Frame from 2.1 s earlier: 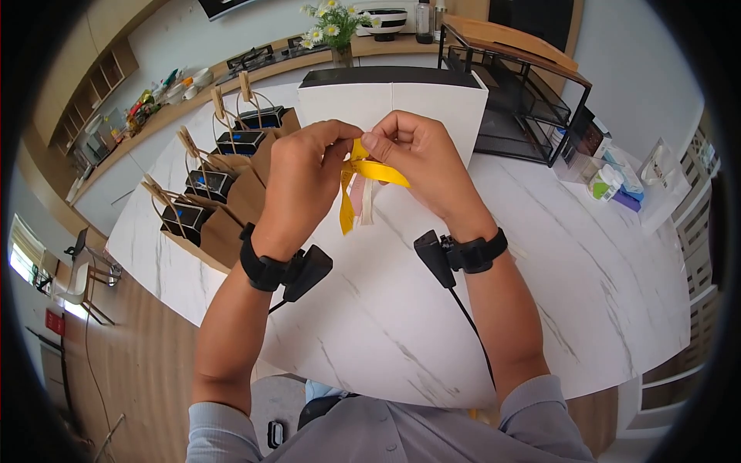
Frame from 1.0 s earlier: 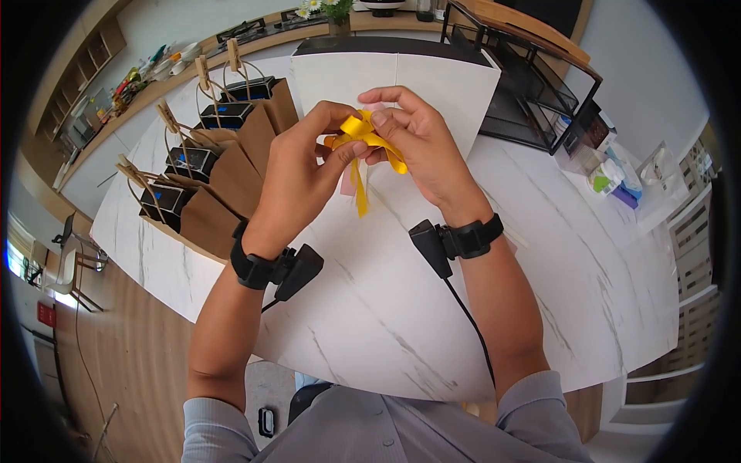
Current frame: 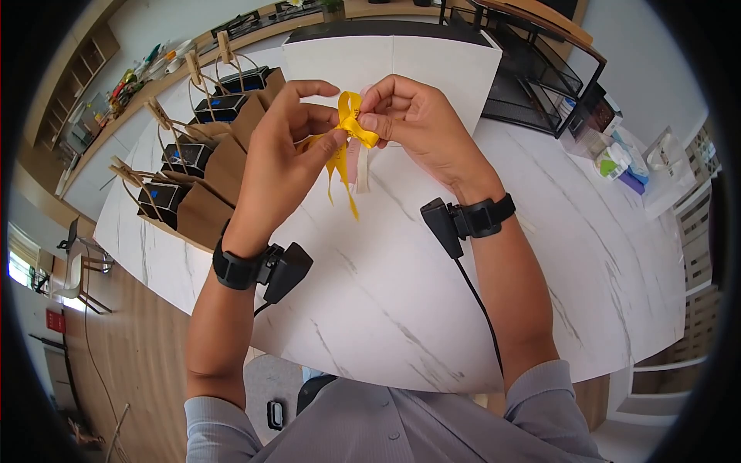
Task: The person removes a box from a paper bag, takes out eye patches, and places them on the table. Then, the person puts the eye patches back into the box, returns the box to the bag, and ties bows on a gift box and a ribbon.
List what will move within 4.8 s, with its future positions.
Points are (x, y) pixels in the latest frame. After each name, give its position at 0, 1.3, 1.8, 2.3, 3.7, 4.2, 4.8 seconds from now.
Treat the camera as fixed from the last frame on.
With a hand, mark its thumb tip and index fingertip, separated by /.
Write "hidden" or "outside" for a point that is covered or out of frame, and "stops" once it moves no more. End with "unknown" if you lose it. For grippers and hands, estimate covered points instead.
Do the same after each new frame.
yellow ribbon bow: (350, 127) (345, 146) (348, 135) (353, 133) (346, 156) stops
left hand: (341, 129)/(343, 113) (338, 119)/(345, 110) (335, 111)/(340, 91) (334, 146)/(330, 127) (334, 138)/(328, 133) (336, 134)/(333, 131) (328, 132)/(328, 131)
right hand: (364, 121)/(362, 109) (350, 130)/(350, 127) (356, 119)/(358, 117) (374, 112)/(369, 110) (346, 144)/(352, 142) (345, 132)/(350, 137) (346, 127)/(351, 136)

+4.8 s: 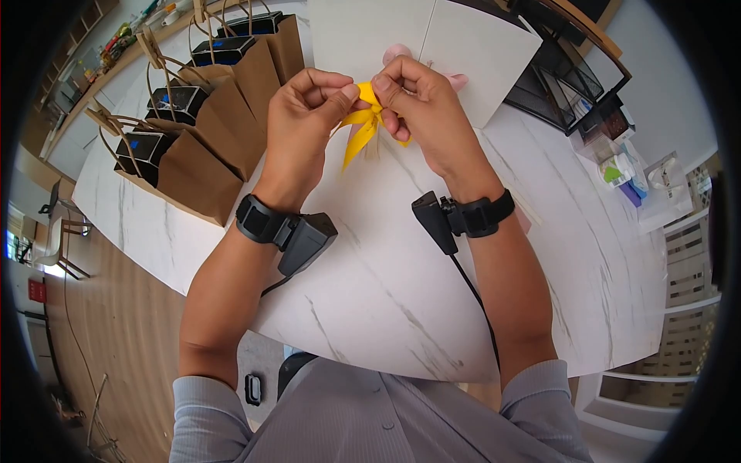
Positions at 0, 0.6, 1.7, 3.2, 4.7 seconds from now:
yellow ribbon bow: (368, 113) (362, 113) (355, 110) (382, 140) (374, 123)
left hand: (351, 86)/(349, 85) (347, 91)/(344, 87) (330, 101)/(346, 90) (374, 138)/(377, 130) (377, 125)/(371, 109)
right hand: (374, 82)/(376, 94) (370, 87)/(368, 98) (390, 101)/(393, 120) (375, 111)/(371, 108) (385, 132)/(386, 122)

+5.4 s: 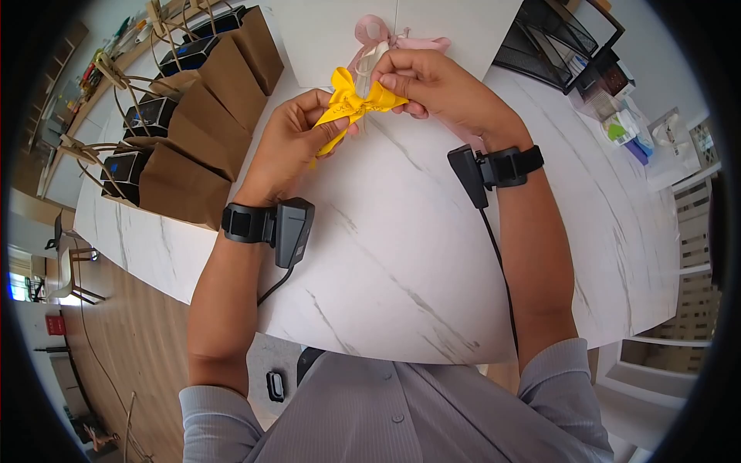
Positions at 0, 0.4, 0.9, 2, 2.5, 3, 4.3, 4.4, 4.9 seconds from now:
yellow ribbon bow: (355, 104) (359, 110) (353, 103) (355, 116) (363, 110) (352, 105) (346, 117) (350, 114) (357, 97)
left hand: (348, 121)/(351, 114) (353, 122)/(357, 122) (360, 121)/(353, 116) (378, 138)/(361, 91) (348, 109)/(347, 97) (365, 113)/(360, 103) (343, 101)/(356, 106) (346, 103)/(360, 109) (336, 92)/(355, 105)
right hand: (378, 80)/(374, 90) (359, 133)/(344, 53) (363, 105)/(361, 89) (363, 101)/(366, 98) (372, 92)/(364, 84) (365, 101)/(355, 89) (363, 112)/(347, 94) (364, 105)/(352, 91) (372, 79)/(369, 80)

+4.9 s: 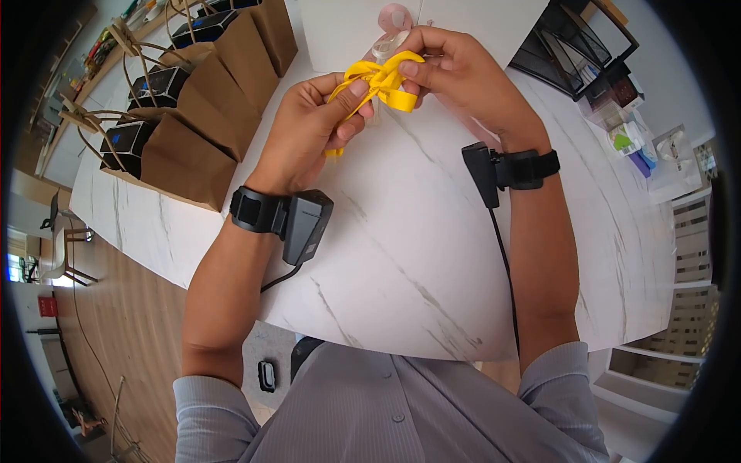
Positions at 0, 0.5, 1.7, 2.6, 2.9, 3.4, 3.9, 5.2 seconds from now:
yellow ribbon bow: (380, 81) (397, 75) (382, 78) (369, 82) (372, 86) (365, 86) (363, 88) (366, 76)
left hand: (359, 74)/(376, 89) (384, 85)/(391, 124) (389, 120)/(377, 82) (358, 84)/(358, 64) (361, 94)/(362, 83) (348, 80)/(367, 82) (337, 72)/(354, 78) (341, 67)/(344, 74)
right hand: (397, 65)/(393, 66) (405, 51)/(400, 56) (389, 57)/(377, 56) (387, 71)/(379, 73) (392, 70)/(384, 67) (380, 102)/(369, 76) (379, 117)/(365, 82) (393, 76)/(394, 64)

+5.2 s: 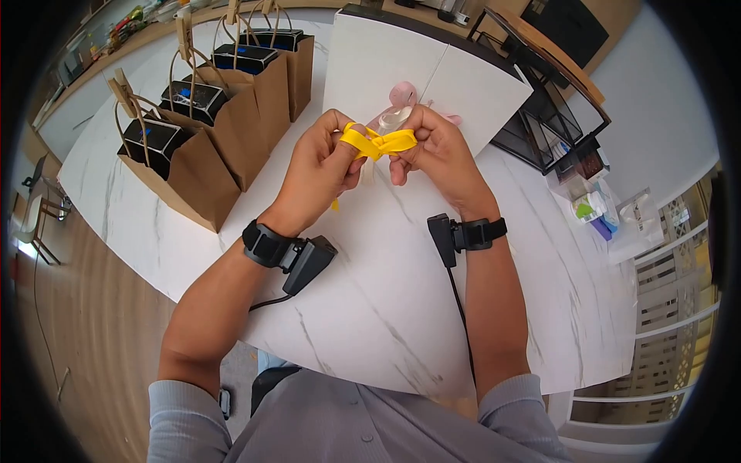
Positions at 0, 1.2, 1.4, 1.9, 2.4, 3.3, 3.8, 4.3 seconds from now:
yellow ribbon bow: (376, 144) (410, 230) (407, 256) (398, 257) (399, 253) (383, 251) (369, 264) (374, 263)
left hand: (359, 132)/(360, 138) (392, 261)/(391, 244) (386, 278)/(381, 267) (345, 234)/(359, 225) (370, 252)/(387, 235) (361, 228)/(376, 208) (356, 239)/(353, 228) (349, 264)/(349, 257)
right hand: (396, 147)/(399, 137) (432, 210)/(420, 176) (430, 235)/(411, 211) (421, 239)/(403, 237) (414, 225)/(401, 215) (419, 236)/(420, 229) (399, 275)/(403, 265) (407, 273)/(400, 265)

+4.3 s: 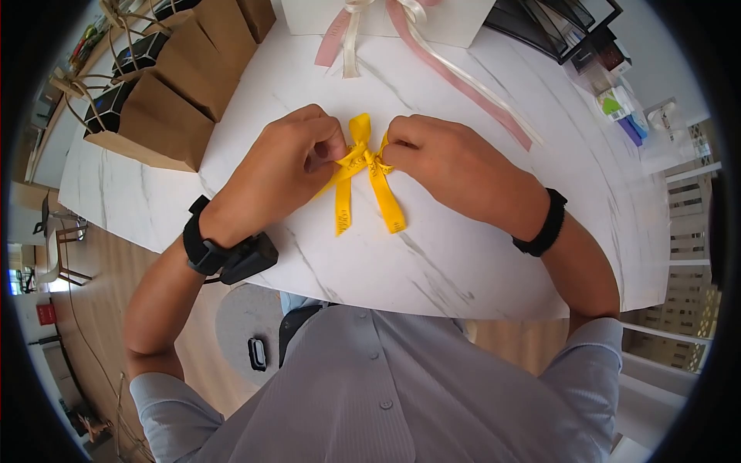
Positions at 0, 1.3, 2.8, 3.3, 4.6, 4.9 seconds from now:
yellow ribbon bow: (366, 160) (365, 138) (371, 160) (362, 159) (359, 167) (363, 167)
left hand: (336, 167)/(334, 157) (341, 144)/(339, 131) (340, 132)/(347, 118) (339, 137)/(340, 122) (324, 153)/(337, 145) (318, 156)/(339, 150)
right hand: (409, 167)/(400, 158) (395, 161)/(392, 140) (374, 136)/(376, 133) (360, 137)/(366, 131) (364, 146)/(356, 141) (365, 153)/(363, 144)

